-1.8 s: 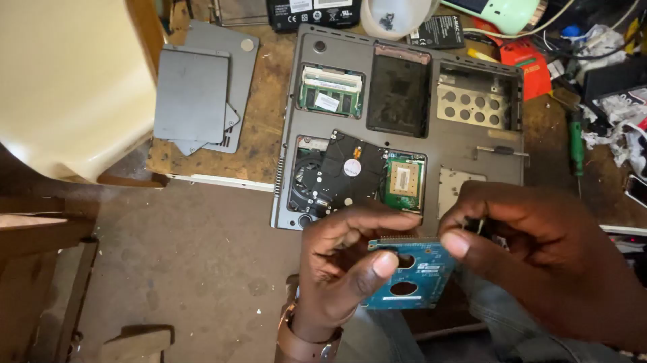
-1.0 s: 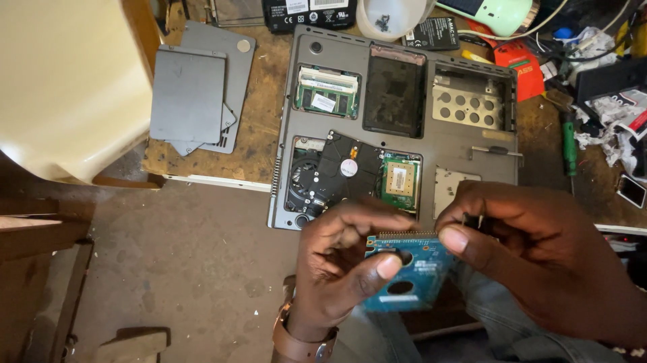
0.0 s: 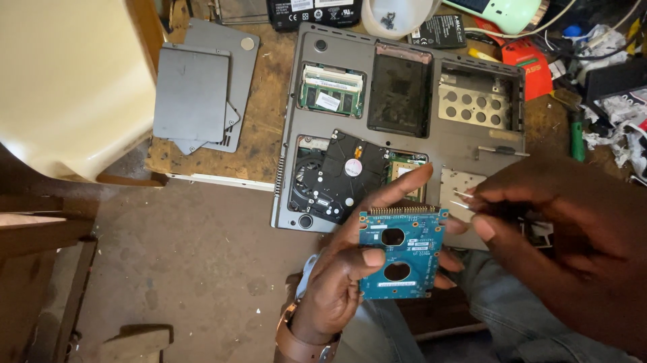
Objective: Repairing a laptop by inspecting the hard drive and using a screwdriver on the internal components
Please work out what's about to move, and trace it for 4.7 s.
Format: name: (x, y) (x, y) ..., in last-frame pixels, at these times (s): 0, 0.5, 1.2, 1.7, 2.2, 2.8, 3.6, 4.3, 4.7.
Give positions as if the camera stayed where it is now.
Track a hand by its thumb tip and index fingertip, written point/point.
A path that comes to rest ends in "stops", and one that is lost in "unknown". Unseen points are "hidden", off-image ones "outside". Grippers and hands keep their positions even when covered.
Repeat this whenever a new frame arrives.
blue hard drive circuit board: (398, 254) (399, 263) (403, 272) (402, 275) (403, 277) (399, 263) (380, 257) (378, 252) (384, 253)
black metal tweezers: (500, 210) (487, 219) (460, 253) (457, 257) (456, 263) (444, 314) (553, 200) (510, 245) (469, 284)
left hand: (387, 252)/(424, 169) (367, 251)/(423, 166) (378, 257)/(435, 175) (375, 258)/(434, 174) (377, 255)/(439, 177) (368, 253)/(422, 167) (331, 234)/(386, 144) (329, 227)/(376, 140) (333, 227)/(388, 147)
right hand: (481, 221)/(474, 199) (466, 231)/(455, 204) (463, 273)/(429, 223) (456, 275)/(425, 219) (450, 280)/(425, 222) (432, 321)/(391, 245) (530, 212)/(514, 180) (473, 260)/(476, 238) (445, 349)/(420, 259)

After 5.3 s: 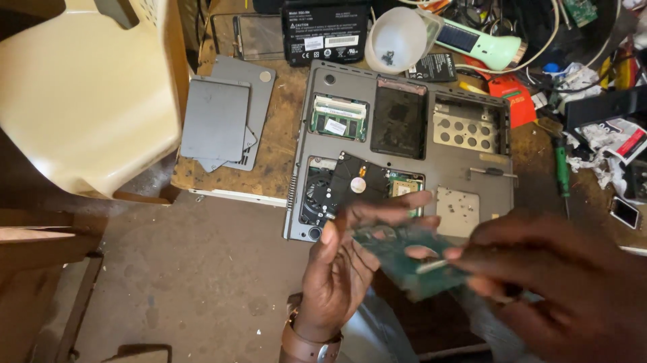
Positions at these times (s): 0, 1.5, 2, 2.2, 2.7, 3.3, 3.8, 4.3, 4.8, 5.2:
blue hard drive circuit board: (414, 260) (391, 238) (385, 240) (384, 240) (385, 239) (379, 231) stops
black metal tweezers: (480, 279) (486, 230) (473, 249) (472, 249) (472, 245) (463, 251) (455, 258) (454, 262) (453, 271) (433, 269)
thin gray-tan insulating film with cutouts: hidden (402, 204) (398, 206) (398, 206) (397, 206) (391, 196) (390, 195) (390, 194) (386, 195) (384, 197)
left hand: (333, 222)/(402, 218) (350, 230)/(387, 168) (342, 230)/(382, 167) (342, 230)/(382, 167) (343, 231)/(381, 169) (338, 226)/(368, 158) (338, 224)/(369, 159) (335, 226)/(366, 158) (338, 232)/(360, 161) (333, 230)/(356, 160)
right hand: (478, 281)/(453, 248) (473, 241)/(459, 214) (470, 261)/(450, 234) (467, 263)/(444, 237) (473, 258)/(452, 230) (466, 261)/(445, 236) (462, 270)/(436, 244) (459, 272)/(438, 247) (454, 287)/(440, 262) (434, 283)/(425, 274)

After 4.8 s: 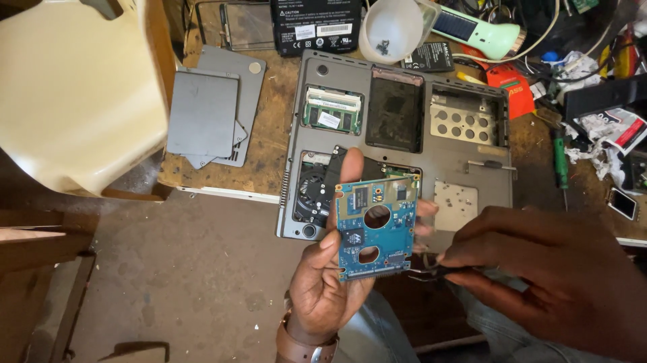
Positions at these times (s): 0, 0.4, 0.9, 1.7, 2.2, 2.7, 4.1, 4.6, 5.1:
black metal tweezers: (455, 269) (434, 267) (423, 266) (413, 268) (413, 268) (422, 263) (421, 238) stops
left hand: (335, 232)/(357, 155) (330, 229)/(353, 154) (331, 228)/(354, 154) (333, 229)/(360, 157) (330, 227)/(359, 153) (322, 225)/(349, 153) (345, 229)/(390, 168) (342, 234)/(391, 169) (355, 239)/(398, 171)
right hand: (456, 285)/(442, 259) (435, 282)/(425, 272) (422, 280)/(416, 274) (415, 281)/(407, 271) (419, 283)/(410, 274) (431, 276)/(423, 271) (430, 255)/(420, 245) (433, 254)/(419, 240) (435, 252)/(411, 235)

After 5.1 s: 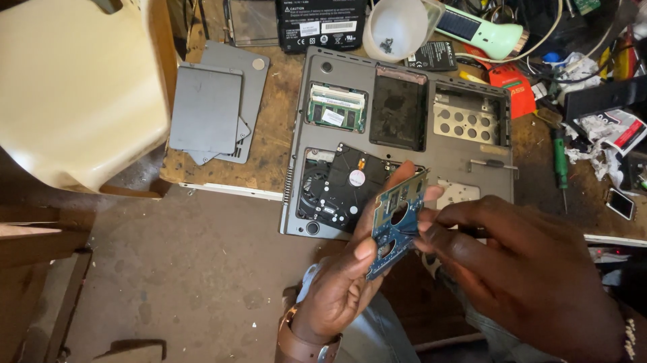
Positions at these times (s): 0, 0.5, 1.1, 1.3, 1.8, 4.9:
blue hard drive circuit board: (396, 225) (395, 223) (376, 216) (376, 219) (399, 231) (421, 234)
black metal tweezers: (425, 235) (421, 233) (435, 238) (439, 242) (426, 241) hidden
thin gray-tan insulating film with cutouts: (404, 193) (402, 190) (381, 181) (382, 183) (412, 196) (431, 195)
left hand: (369, 236)/(407, 170) (368, 236)/(409, 168) (336, 221)/(377, 154) (334, 217)/(378, 156) (358, 226)/(408, 169) (410, 251)/(415, 163)
right hand: (443, 251)/(420, 234) (426, 254)/(420, 232) (433, 264)/(417, 218) (443, 267)/(423, 225) (439, 265)/(425, 244) (596, 291)/(602, 299)

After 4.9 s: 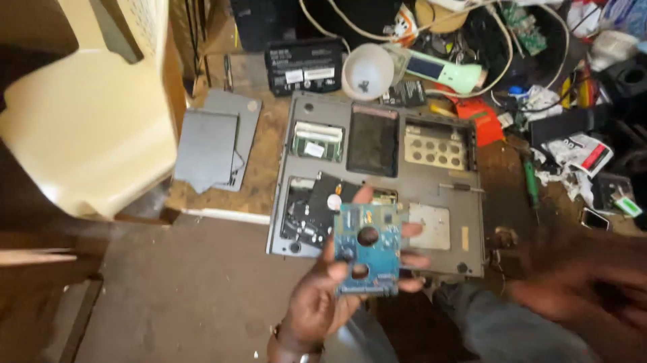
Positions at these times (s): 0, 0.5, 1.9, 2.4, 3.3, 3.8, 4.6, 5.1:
blue hard drive circuit board: (368, 249) (386, 263) (386, 284) (375, 276) (372, 269) stops
black metal tweezers: hidden (470, 249) (453, 257) (451, 237) (450, 252) (447, 261) (425, 277) (421, 279)
thin gray-tan insulating film with cutouts: (375, 216) (396, 236) (386, 259) (378, 252) (376, 246) (375, 247) (373, 261) (374, 264)
left hand: (350, 262)/(368, 190) (368, 251)/(385, 211) (390, 282)/(384, 226) (379, 269)/(382, 217) (375, 263)/(377, 210) (374, 264)/(376, 216) (370, 269)/(381, 215) (353, 258)/(379, 217)
right hand: (517, 293)/(526, 301) (433, 250)/(429, 250) (414, 261)/(425, 279) (420, 248)/(419, 243) (425, 261)/(401, 244) (426, 269)/(403, 238) (407, 276)/(401, 275) (403, 277)/(400, 279)

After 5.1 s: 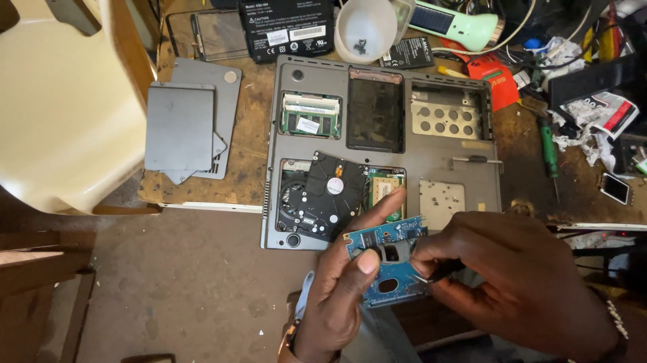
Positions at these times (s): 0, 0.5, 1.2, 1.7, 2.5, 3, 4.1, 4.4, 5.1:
blue hard drive circuit board: (389, 262) (391, 261) (392, 258) (377, 255) (373, 255) (375, 257) (243, 234) (245, 216) (454, 154)
black metal tweezers: (447, 268) (482, 249) (477, 251) (446, 268) (443, 275) (443, 278) hidden hidden (555, 151)
thin gray-tan insulating film with cutouts: (390, 252) (399, 249) (399, 246) (381, 245) (376, 247) (377, 230) (217, 198) (210, 199) (475, 128)
left hand: (371, 252)/(396, 198) (373, 252)/(397, 196) (375, 247)/(394, 190) (364, 245)/(392, 203) (355, 246)/(390, 203) (344, 243)/(390, 208) (182, 247)/(184, 159) (190, 238)/(189, 151) (362, 225)/(310, 165)
right hand: (424, 265)/(422, 269) (449, 264)/(439, 232) (441, 259)/(427, 230) (437, 268)/(399, 241) (436, 273)/(398, 247) (433, 277)/(394, 232) (516, 135)/(519, 103) (449, 157)/(447, 116) (425, 174)/(438, 181)

